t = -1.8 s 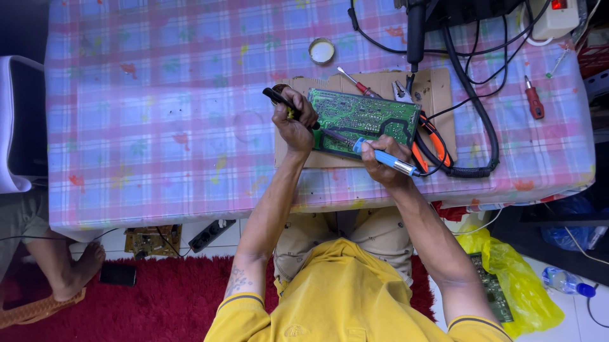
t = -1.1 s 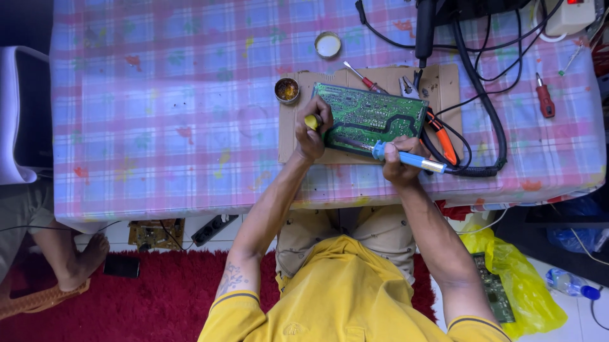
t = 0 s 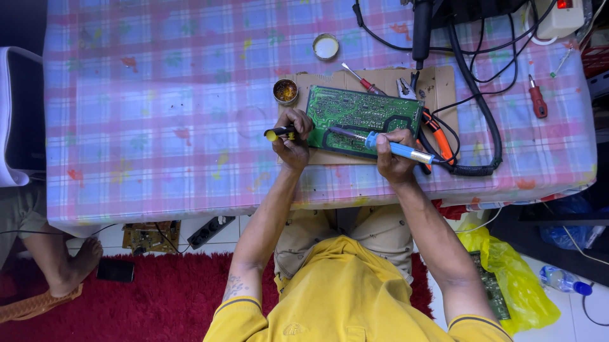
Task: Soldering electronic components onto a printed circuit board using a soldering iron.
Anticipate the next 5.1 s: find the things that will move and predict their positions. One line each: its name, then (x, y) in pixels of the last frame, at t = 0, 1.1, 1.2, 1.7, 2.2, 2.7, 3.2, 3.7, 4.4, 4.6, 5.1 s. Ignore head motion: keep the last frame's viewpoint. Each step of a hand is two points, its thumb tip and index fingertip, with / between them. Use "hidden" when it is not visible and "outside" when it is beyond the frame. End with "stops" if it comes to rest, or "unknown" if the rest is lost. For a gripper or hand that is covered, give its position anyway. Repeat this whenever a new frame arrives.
green printed circuit board: (364, 123) (364, 123) (364, 123) (364, 123) (364, 123) (364, 123) (364, 123) (364, 123) (364, 124) (357, 125) (367, 105)
blue soldering iron: (383, 143) (382, 143) (382, 143) (379, 143) (378, 142) (379, 142) (379, 144) (394, 149) (407, 130) (389, 133) (391, 130)
black and yellow desoldering pump: (285, 133) (283, 131) (283, 131) (287, 129) (292, 130) (296, 107) (298, 106) (312, 125) (303, 119) (295, 112) (291, 92)
left hand: (267, 140)/(299, 132) (267, 138)/(299, 130) (267, 138)/(298, 130) (271, 135)/(301, 128) (269, 149)/(306, 132) (289, 103)/(304, 100) (289, 103)/(303, 95) (289, 149)/(324, 113) (311, 128)/(305, 123) (312, 122)/(309, 114) (313, 93)/(311, 70)
right hand: (382, 136)/(385, 141) (381, 136)/(385, 141) (381, 136)/(384, 141) (378, 136)/(382, 141) (376, 134)/(382, 140) (377, 135)/(381, 140) (377, 135)/(381, 141) (397, 139)/(401, 146) (411, 133)/(410, 123) (383, 140)/(392, 128) (371, 139)/(376, 128)

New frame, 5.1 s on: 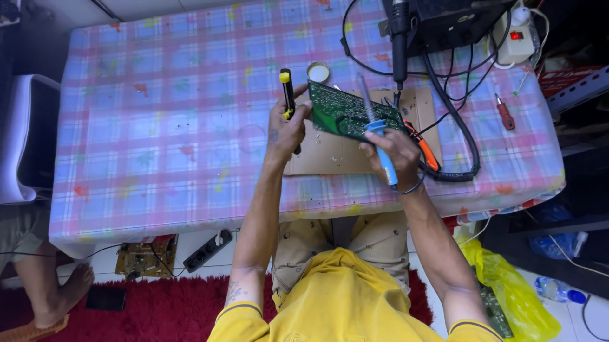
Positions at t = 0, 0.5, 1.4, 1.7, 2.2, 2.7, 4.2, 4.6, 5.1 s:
green printed circuit board: (356, 116) (365, 93) (358, 94) (354, 107) (368, 104) (369, 108) (353, 133) stops
blue soldering iron: (378, 135) (409, 102) (401, 110) (383, 128) (403, 130) (403, 133) (407, 140) (405, 144) (403, 150)
black and yellow desoldering pump: (289, 105) (315, 96) (303, 121) (278, 135) (305, 120) (303, 115) (296, 119) stops
small square electronic component: hidden hidden (335, 112) (305, 123) (316, 130) (315, 137) hidden hidden hidden
left hand: (308, 106)/(306, 86) (354, 97)/(323, 72) (332, 116)/(309, 84) (299, 129)/(286, 102) (326, 134)/(319, 120) (319, 128)/(315, 115) (309, 140)/(306, 123) (310, 141)/(306, 127) (311, 142)/(306, 129)
right hand: (361, 144)/(365, 133) (391, 107)/(400, 100) (378, 119)/(392, 111) (359, 139)/(374, 129) (378, 140)/(399, 130) (379, 145)/(401, 136) (397, 151)/(406, 145) (405, 156)/(410, 144) (406, 162)/(407, 146)

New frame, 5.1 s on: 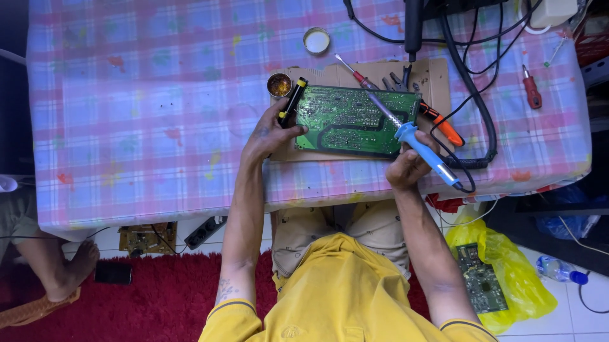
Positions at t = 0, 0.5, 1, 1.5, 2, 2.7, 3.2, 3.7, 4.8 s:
blue soldering iron: (411, 138) (386, 143) (381, 136) (383, 139) (376, 142) (360, 140) (359, 142) (357, 141) (369, 143)
black and yellow desoldering pump: (291, 103) (293, 103) (291, 103) (293, 105) (278, 99) (257, 118) (257, 111) (269, 106) (303, 104)
left hand: (307, 128)/(301, 113) (310, 132)/(307, 122) (300, 127)/(304, 115) (301, 128)/(306, 119) (297, 106)/(297, 99) (239, 138)/(276, 125) (248, 107)/(264, 108) (256, 102)/(274, 98) (288, 105)/(309, 93)
right hand: (414, 153)/(416, 132) (389, 148)/(393, 139) (375, 146)/(380, 134) (382, 148)/(383, 136) (373, 150)/(376, 139) (357, 144)/(359, 135) (356, 147)/(358, 138) (355, 146)/(355, 138) (368, 148)/(369, 140)

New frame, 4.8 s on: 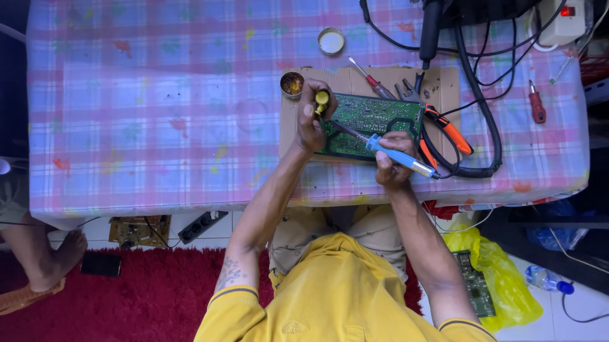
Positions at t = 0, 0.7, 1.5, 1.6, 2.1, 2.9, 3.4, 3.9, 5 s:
blue soldering iron: (382, 147) (370, 145) (370, 140) (369, 140) (371, 141) (370, 139) (377, 143) (371, 144) (369, 143)
black and yellow desoldering pump: (321, 104) (273, 112) (290, 95) (292, 96) (292, 98) (295, 98) (292, 93) (271, 108) (292, 99)
left hand: (307, 104)/(327, 93) (259, 129)/(290, 117) (282, 89)/(296, 90) (283, 90)/(297, 90) (281, 92)/(299, 91) (282, 93)/(302, 91) (285, 97)/(307, 90) (260, 122)/(290, 113) (285, 93)/(304, 105)
right hand: (381, 152)/(381, 144) (369, 151)/(371, 140) (369, 144)/(369, 136) (369, 143)/(369, 135) (373, 142)/(372, 135) (371, 140)/(370, 135) (379, 147)/(378, 139) (373, 147)/(371, 139) (367, 144)/(367, 138)

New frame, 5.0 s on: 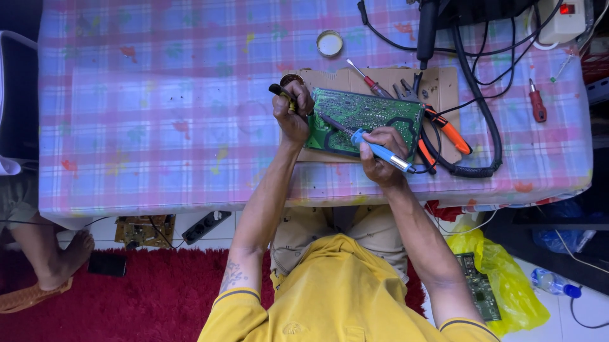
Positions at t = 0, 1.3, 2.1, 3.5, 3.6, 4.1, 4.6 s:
green printed circuit board: (365, 124) (365, 124) (365, 124) (354, 97) (366, 86) (386, 61) (380, 76)
blue soldering iron: (365, 143) (366, 141) (376, 140) (389, 111) (408, 87) (439, 55) (430, 74)
black and yellow desoldering pump: (289, 100) (294, 93) (260, 97) (284, 100) (295, 99) (330, 85) (330, 81)
left hand: (282, 94)/(302, 105) (285, 88)/(306, 97) (239, 101)/(271, 96) (295, 84)/(298, 83) (312, 84)/(312, 81) (353, 72)/(346, 57) (354, 72)/(353, 80)
right hand: (363, 144)/(364, 138) (365, 142)/(365, 137) (375, 144)/(376, 136) (375, 118)/(374, 117) (388, 94)/(392, 96) (425, 58)/(432, 56) (414, 82)/(422, 80)

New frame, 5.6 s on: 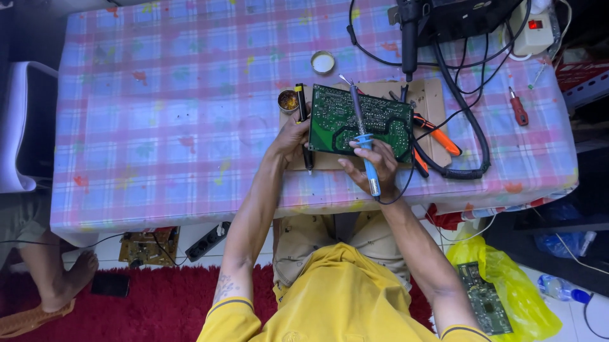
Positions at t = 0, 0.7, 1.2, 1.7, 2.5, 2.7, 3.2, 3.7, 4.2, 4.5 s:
green printed circuit board: (361, 123) (360, 123) (358, 121) (359, 121) (358, 120) (357, 122) (357, 127) (356, 137) (349, 138) (349, 135)
blue soldering iron: (364, 144) (366, 150) (369, 153) (371, 154) (372, 150) (380, 145) (385, 142) (393, 140) (404, 139) (404, 137)
black and yellow desoldering pump: (304, 127) (305, 127) (304, 127) (304, 128) (302, 126) (298, 126) (291, 130) (287, 137) stops
left hand: (320, 117)/(318, 111) (319, 116)/(317, 112) (318, 116)/(317, 112) (318, 116)/(316, 112) (318, 111)/(316, 109) (311, 115)/(312, 109) (303, 121)/(309, 115) (304, 136)/(302, 128) (303, 142)/(299, 136) (303, 141)/(299, 136)
right hand: (340, 161)/(353, 153) (367, 159)/(370, 152) (375, 161)/(377, 154) (377, 159)/(378, 154) (377, 157)/(377, 152) (383, 156)/(385, 146) (386, 154)/(390, 144) (393, 151)/(398, 142) (407, 150)/(412, 141) (409, 148)/(412, 139)

